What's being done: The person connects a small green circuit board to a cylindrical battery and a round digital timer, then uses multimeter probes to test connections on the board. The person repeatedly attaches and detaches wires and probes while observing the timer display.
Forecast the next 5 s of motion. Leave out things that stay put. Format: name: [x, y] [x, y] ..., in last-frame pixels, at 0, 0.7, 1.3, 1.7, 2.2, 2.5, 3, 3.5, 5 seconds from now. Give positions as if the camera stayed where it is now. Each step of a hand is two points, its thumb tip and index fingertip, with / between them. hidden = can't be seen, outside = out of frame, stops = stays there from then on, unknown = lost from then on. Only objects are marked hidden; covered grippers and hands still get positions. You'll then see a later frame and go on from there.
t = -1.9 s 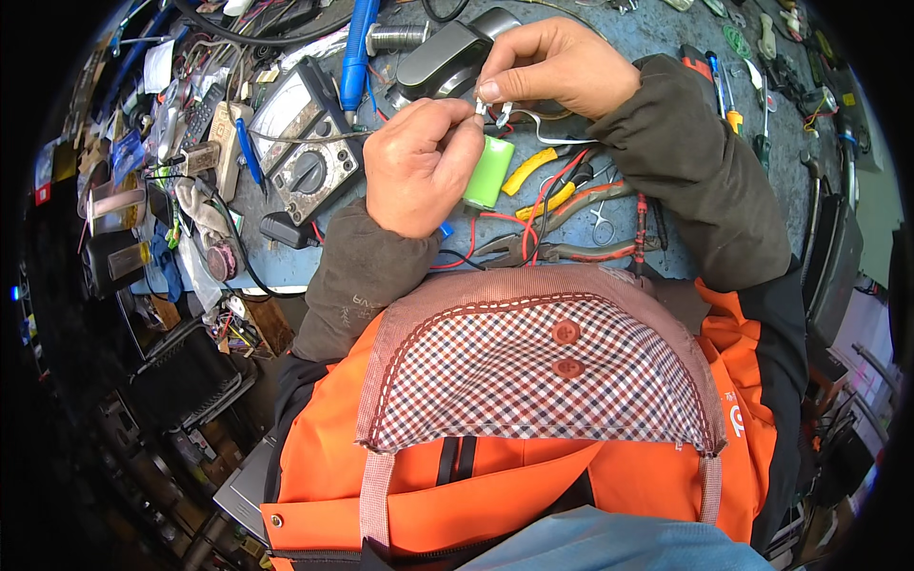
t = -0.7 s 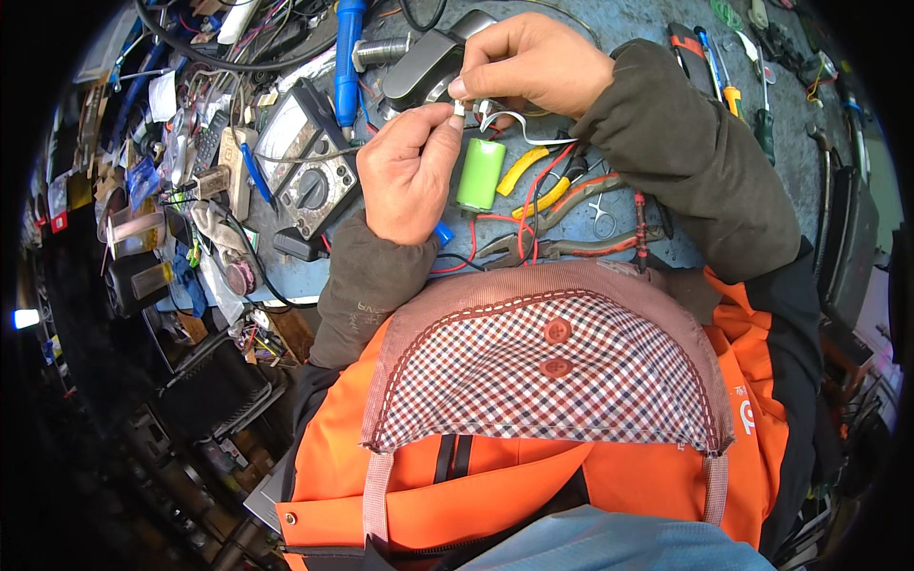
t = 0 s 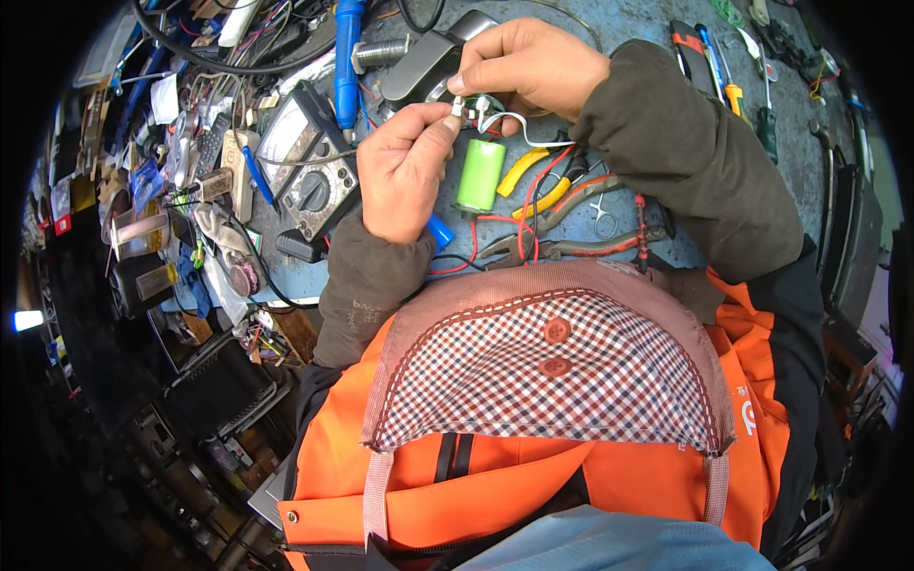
small round green circuit board: [473, 106] [468, 100] [469, 98] [468, 98] [466, 99] [466, 104] [455, 93] [474, 92] [469, 57]
left hand: [451, 124]/[459, 115] [446, 114]/[454, 103] [445, 113]/[453, 100] [443, 113]/[452, 98] [447, 110]/[456, 105] [448, 111]/[457, 111] [449, 115]/[446, 97] [459, 127]/[450, 94] [463, 89]/[451, 28]
right hand: [449, 85]/[462, 100] [449, 74]/[456, 92] [449, 73]/[454, 90] [449, 74]/[453, 90] [450, 79]/[459, 89] [454, 82]/[464, 96] [463, 98]/[451, 86] [481, 116]/[441, 75] [493, 77]/[437, 12]

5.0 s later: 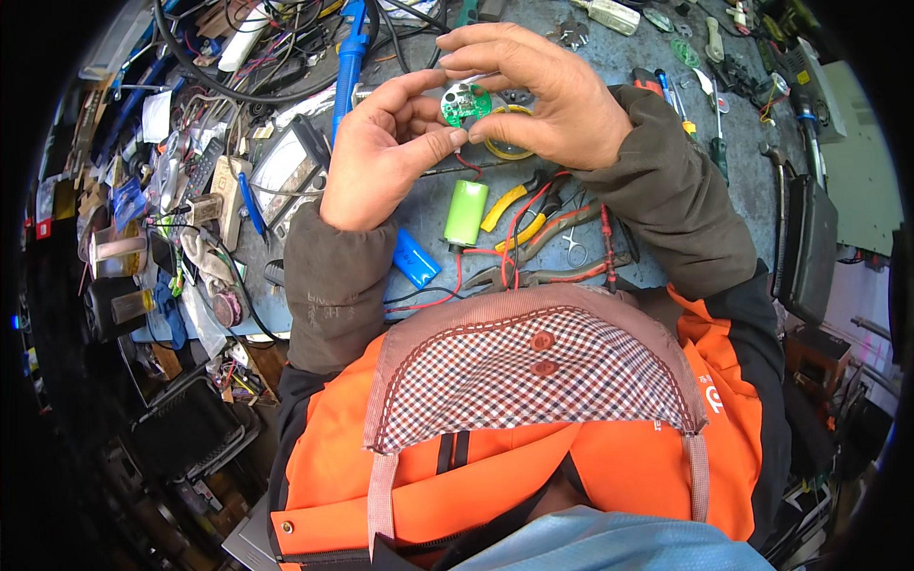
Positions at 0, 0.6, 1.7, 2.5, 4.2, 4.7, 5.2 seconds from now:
small round green circuit board: [464, 104] [460, 113] [453, 99] [449, 123] [458, 129] stops
round black digital timer: [517, 94] [517, 94] [651, 31] [641, 53] stops
left hand: [457, 133]/[447, 77] [459, 140]/[448, 91] [453, 128]/[434, 72] [457, 146]/[428, 106] [468, 157]/[438, 114] stops
right hand: [483, 123]/[444, 63] [751, 80]/[737, 42] [668, 28]/[637, 20] [596, 70]/[622, 24] stops

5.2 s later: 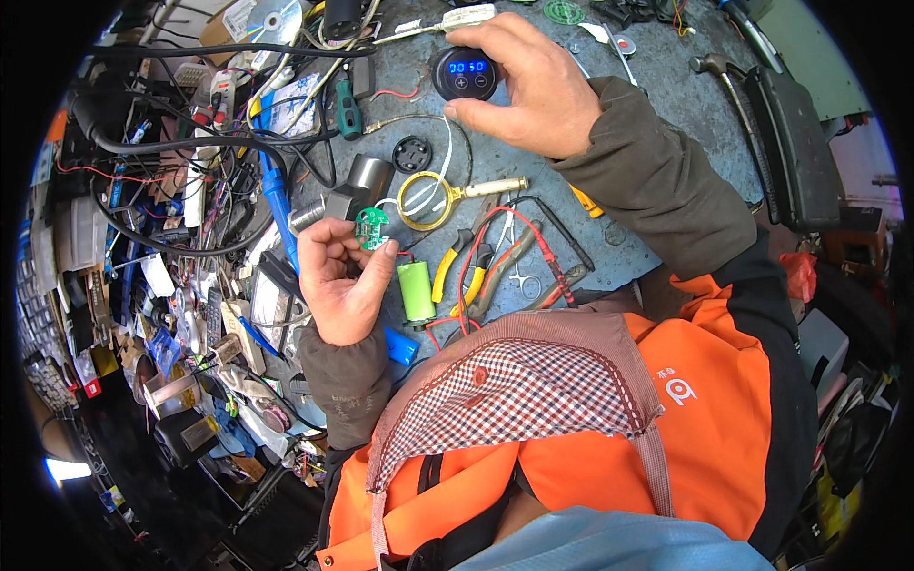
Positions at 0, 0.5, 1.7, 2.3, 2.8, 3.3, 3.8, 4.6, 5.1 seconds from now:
right hand: [460, 106]/[456, 42] [459, 95]/[447, 46] [466, 90]/[435, 58] stops

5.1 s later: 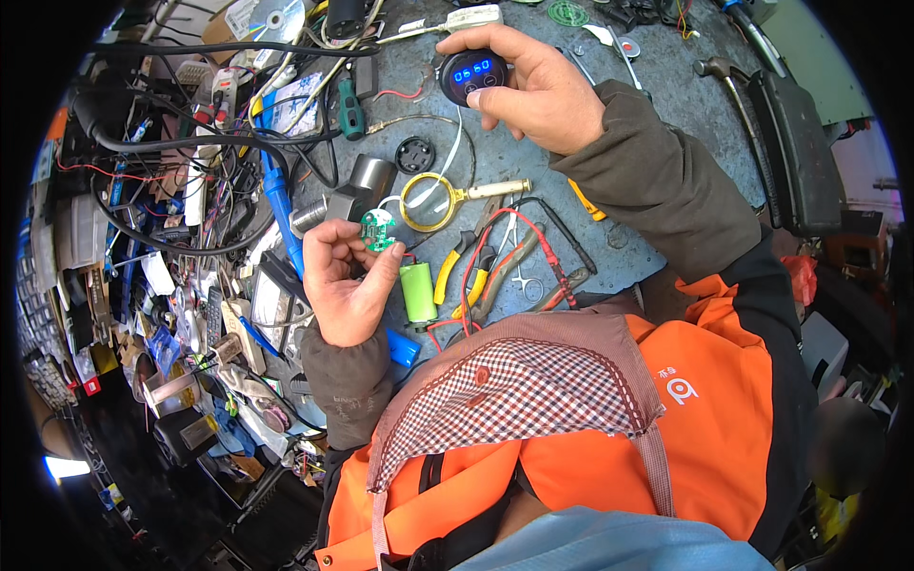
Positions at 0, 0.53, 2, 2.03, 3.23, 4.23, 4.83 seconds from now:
small round green circuit board: [378, 228] [376, 232] [383, 244] [386, 243] [391, 238] [399, 223] [401, 239]
round black digital timer: [473, 76] [469, 78] [466, 110] [468, 110] [470, 98] [484, 73] [492, 110]
left hand: [398, 248]/[355, 227] [398, 248]/[356, 228] [371, 256]/[359, 217] [371, 254]/[362, 219] [363, 239]/[364, 219] [375, 236]/[364, 211] [419, 80]/[423, 50]
right hand: [475, 101]/[439, 52] [466, 120]/[436, 55] [472, 144]/[431, 95] [472, 143]/[431, 94] [471, 133]/[432, 80] [489, 100]/[455, 35] [505, 150]/[466, 92]

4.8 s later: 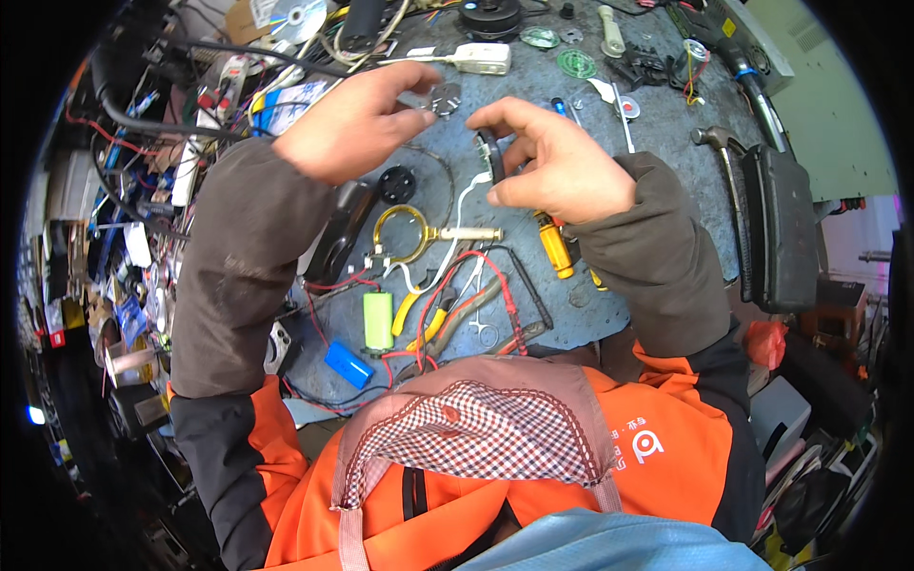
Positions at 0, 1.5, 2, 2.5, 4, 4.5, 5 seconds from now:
round black digital timer: [490, 154] hidden [475, 167] [478, 155] [500, 146] [519, 135] [528, 121]
silver cylindrical motor with wires: [694, 54] [704, 72] [594, 66] [435, 95] [471, 144] [457, 135] [457, 135]
left hand: [425, 110]/[436, 77] [684, 60]/[714, 58] [572, 5]/outside [404, 85]/[404, 81] [470, 133]/[500, 109] [489, 139]/[497, 128] [508, 145]/[512, 134]
right hand: [495, 197]/[469, 130] [460, 194]/[449, 178] [492, 201]/[459, 151] [487, 194]/[466, 131] [517, 175]/[484, 123] [532, 165]/[500, 114] [536, 150]/[511, 104]

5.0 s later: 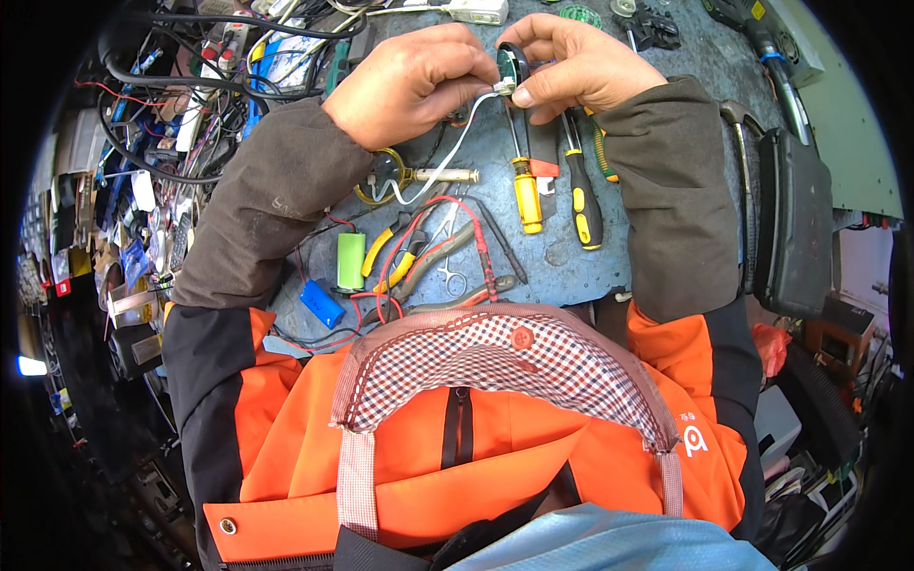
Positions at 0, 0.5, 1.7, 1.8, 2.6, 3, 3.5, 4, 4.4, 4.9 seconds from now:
small round green circuit board: [366, 186] [366, 186] [366, 186] [366, 186] [360, 190] [359, 186] [349, 190] [343, 184] [338, 196] [340, 211]
round black digital timer: [511, 69] [507, 63] [491, 54] [484, 55] [468, 84] [472, 80] [466, 88] [474, 86] [475, 82] [469, 114]
left hand: [484, 90]/[488, 79] [479, 79]/[481, 73] [350, 92]/[352, 64] [321, 156]/[318, 122] [362, 198]/[355, 156] [364, 198]/[357, 168] [339, 196]/[341, 179] [341, 199]/[330, 182] [351, 213]/[329, 190] [356, 234]/[356, 178]
right hand: [516, 96]/[497, 52] [514, 89]/[502, 41] [487, 82]/[484, 43] [474, 89]/[458, 22] [457, 115]/[453, 41] [461, 125]/[459, 48] [457, 129]/[449, 52] [478, 84]/[459, 55] [461, 124]/[447, 53] [450, 154]/[432, 94]

